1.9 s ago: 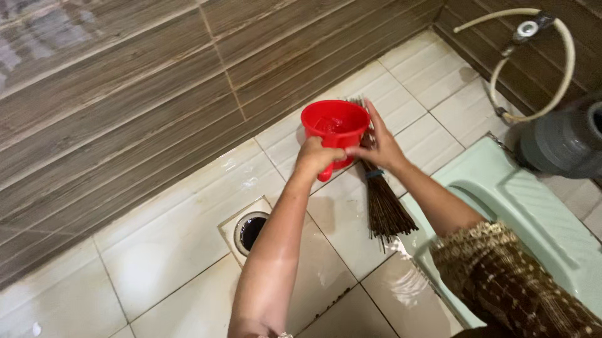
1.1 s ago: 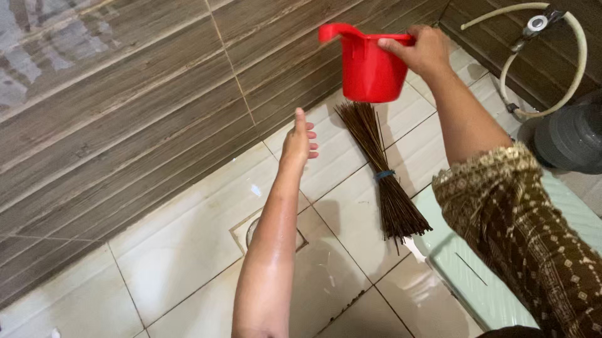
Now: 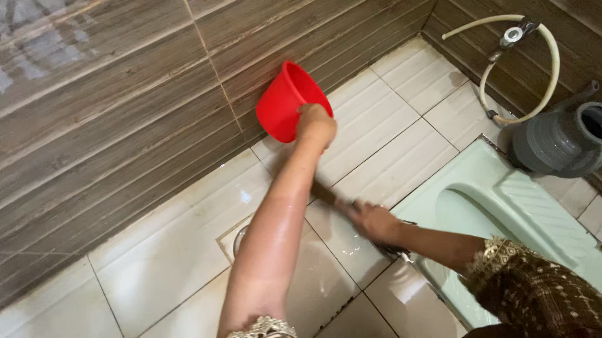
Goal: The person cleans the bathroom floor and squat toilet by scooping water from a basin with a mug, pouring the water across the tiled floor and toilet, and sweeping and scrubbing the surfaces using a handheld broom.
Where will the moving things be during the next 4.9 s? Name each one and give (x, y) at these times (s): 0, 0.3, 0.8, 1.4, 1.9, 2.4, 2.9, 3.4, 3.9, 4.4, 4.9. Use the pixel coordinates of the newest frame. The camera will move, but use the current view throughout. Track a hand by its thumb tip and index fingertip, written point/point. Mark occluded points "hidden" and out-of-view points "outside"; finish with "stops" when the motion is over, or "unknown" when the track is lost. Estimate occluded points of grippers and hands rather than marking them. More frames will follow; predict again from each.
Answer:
red plastic mug: (292, 101) (310, 89) (346, 87) (330, 87) (255, 109) (322, 136) (373, 133) (391, 132) (344, 127) outside outside
stick broom with blue band: (342, 204) (389, 144) (404, 130) (389, 141) (321, 207) (396, 177) (423, 213) (421, 243) (431, 219) (359, 219) (220, 327)
left hand: (328, 124)/(319, 121) (348, 119)/(322, 100) (357, 127)/(346, 103) (322, 151)/(326, 111) (241, 186)/(252, 143) (284, 212)/(303, 175) (335, 204)/(355, 168) (362, 199)/(381, 163) (299, 190)/(322, 150) outside outside
right hand: (361, 227)/(341, 202) (388, 148)/(393, 143) (403, 140)/(411, 119) (380, 152)/(401, 142) (322, 207)/(325, 207) (381, 189)/(397, 177) (414, 219)/(433, 214) (417, 254)/(433, 243) (425, 230)/(441, 220) (352, 232)/(365, 215) (188, 329)/(193, 288)

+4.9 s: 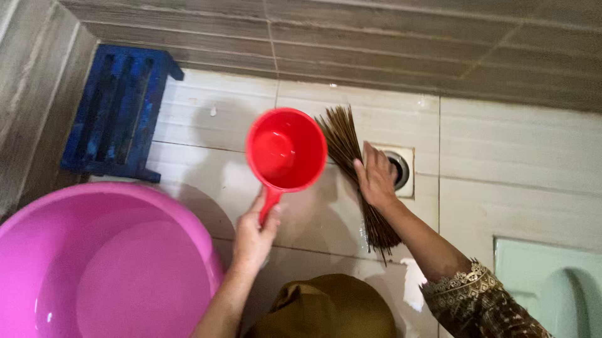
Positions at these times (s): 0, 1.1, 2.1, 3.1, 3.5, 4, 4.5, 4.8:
red plastic mug: (286, 150) (68, 296) (138, 251) (40, 241) (110, 167) (271, 100) (428, 111) (539, 158)
stick broom with blue band: (362, 182) (334, 196) (334, 196) (334, 196) (334, 196) (334, 196) (424, 174) (542, 213)
left hand: (278, 209)/(265, 183) outside (132, 300)/(129, 295) (81, 320)/(71, 307) (118, 244)/(122, 239) (269, 170)/(262, 156) (394, 163)/(390, 151) (479, 195)/(475, 185)
right hand: (355, 162)/(370, 144) (119, 266)/(96, 234) (168, 227)/(176, 206) (90, 177)/(85, 168) (163, 117)/(161, 113) (352, 173)/(347, 157) (405, 166)/(418, 169) (511, 222)/(547, 202)

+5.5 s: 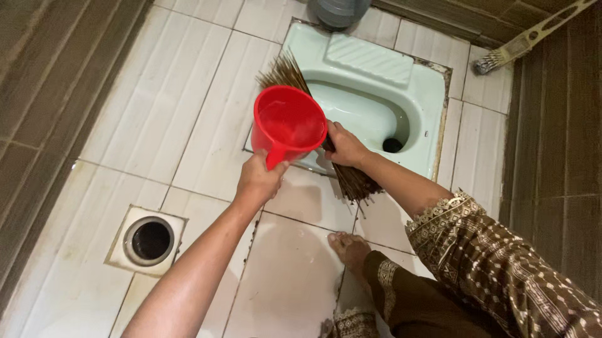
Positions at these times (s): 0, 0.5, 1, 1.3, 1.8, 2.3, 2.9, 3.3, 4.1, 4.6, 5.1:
red plastic mug: (289, 123) (320, 60) (338, 18) (346, 13) (395, 8) (438, 14) (476, 33) (487, 44) (521, 68) (536, 70) (529, 116)
stick broom with blue band: (326, 137) (357, 94) (411, 82) (436, 82) (431, 89) (451, 106) (474, 147) (480, 183) (494, 153) (491, 184) (472, 263)
left hand: (287, 162)/(280, 163) (341, 80)/(332, 80) (365, 44)/(352, 37) (370, 37)/(359, 34) (418, 38)/(402, 39) (448, 57)/(438, 52) (475, 75)/(466, 72) (479, 94)/(473, 84) (505, 119)/(496, 107) (500, 127)/(501, 112) (480, 166)/(483, 160)
right hand: (326, 155)/(323, 121) (357, 105)/(352, 88) (408, 93)/(408, 75) (430, 91)/(436, 75) (422, 93)/(428, 80) (444, 112)/(460, 108) (470, 145)/(484, 143) (473, 183)/(491, 176) (480, 155)/(491, 143) (484, 184)/(500, 178) (469, 260)/(489, 256)

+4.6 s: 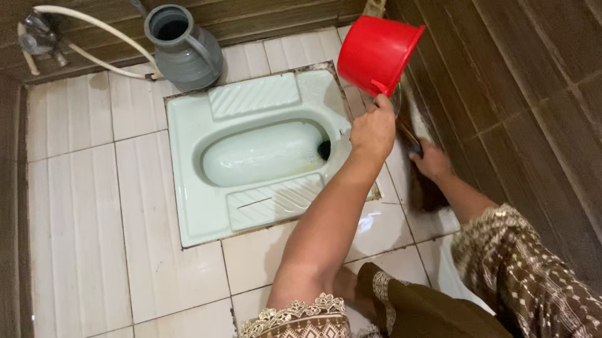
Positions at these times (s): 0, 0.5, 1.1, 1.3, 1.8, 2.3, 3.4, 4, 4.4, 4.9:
red plastic mug: (379, 55) (397, 105) (371, 137) (355, 128) (287, 119) (270, 156) (204, 208) (203, 212) (194, 223) (197, 223)
stick broom with blue band: (416, 149) (439, 233) (418, 237) (416, 176) (355, 159) (384, 197) (296, 302) stops
thin loose broom twig: (254, 203) (254, 203) (254, 203) (254, 203) (254, 203) (254, 203) (254, 203) (254, 203) (254, 203) (256, 218)
left hand: (382, 119)/(375, 105) (385, 170)/(384, 163) (359, 205)/(355, 196) (346, 199)/(344, 185) (299, 186)/(295, 177) (277, 228)/(273, 215) (215, 279)/(208, 271) (217, 281)/(211, 274) (211, 292)/(204, 280) (208, 300)/(204, 283)
right hand: (410, 155)/(419, 141) (434, 237)/(449, 219) (413, 242)/(420, 221) (405, 180)/(415, 167) (352, 168)/(356, 152) (378, 204)/(386, 183) (287, 289)/(288, 273) (282, 299)/(286, 287) (277, 285)/(278, 280) (247, 239)/(246, 232)

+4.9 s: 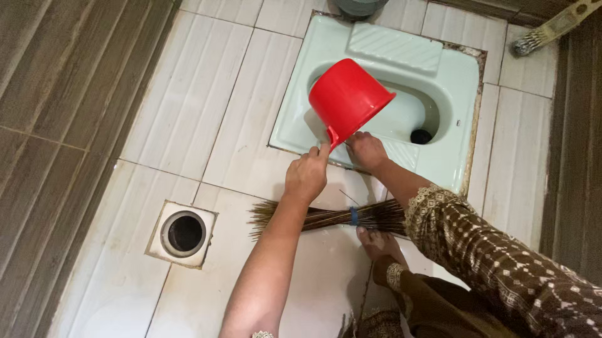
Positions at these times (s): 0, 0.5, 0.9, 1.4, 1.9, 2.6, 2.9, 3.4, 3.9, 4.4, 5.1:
red plastic mug: (349, 98) (347, 119) (337, 114) (327, 115) (325, 122) (307, 111) (286, 103) (278, 93) (299, 69) (361, 127) (402, 126)
stick broom with blue band: (355, 216) (355, 216) (355, 216) (355, 216) (355, 216) (347, 229) (347, 191) (316, 176) (356, 196) (408, 254) (464, 314)
thin loose broom twig: (348, 196) (348, 196) (341, 200) (333, 204) hidden hidden hidden hidden hidden hidden hidden
left hand: (318, 163)/(321, 149) (304, 183)/(309, 170) (305, 183)/(304, 173) (298, 180)/(299, 172) (299, 186)/(296, 178) (291, 180)/(288, 171) (276, 174)/(271, 168) (264, 167)/(260, 160) (279, 150)/(279, 137) (310, 186)/(321, 173) (350, 181)/(360, 171)
right hand: (349, 147)/(350, 141) (345, 201)/(347, 197) (342, 215)/(348, 202) (345, 206)/(349, 205) (333, 191)/(338, 191) (350, 244)/(346, 224) (345, 209)/(351, 191) (314, 185)/(319, 172) (350, 208)/(359, 196) (401, 261)/(411, 249) (457, 315)/(468, 306)

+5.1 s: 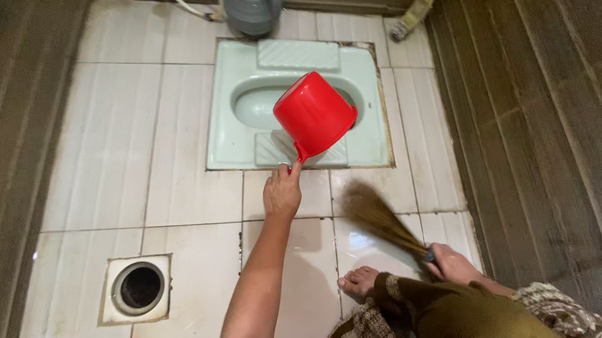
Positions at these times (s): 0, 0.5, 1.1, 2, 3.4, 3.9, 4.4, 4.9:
red plastic mug: (315, 114) (332, 112) (322, 109) (306, 96) (303, 88) (304, 96) (245, 119) (84, 336)
stick broom with blue band: (429, 254) (451, 226) (399, 175) (435, 200) (392, 161) stops
left hand: (291, 177)/(296, 164) (302, 173)/(308, 162) (297, 172)/(303, 158) (285, 161)/(290, 148) (295, 151)/(293, 142) (299, 157)/(293, 147) (263, 161)/(256, 162) outside/(177, 337)
right hand: (425, 258)/(430, 247) (438, 228)/(452, 230) (394, 178)/(403, 174) (439, 202)/(446, 197) (415, 151)/(420, 149) (448, 206)/(444, 185) (285, 110)/(286, 100) (146, 304)/(152, 306)

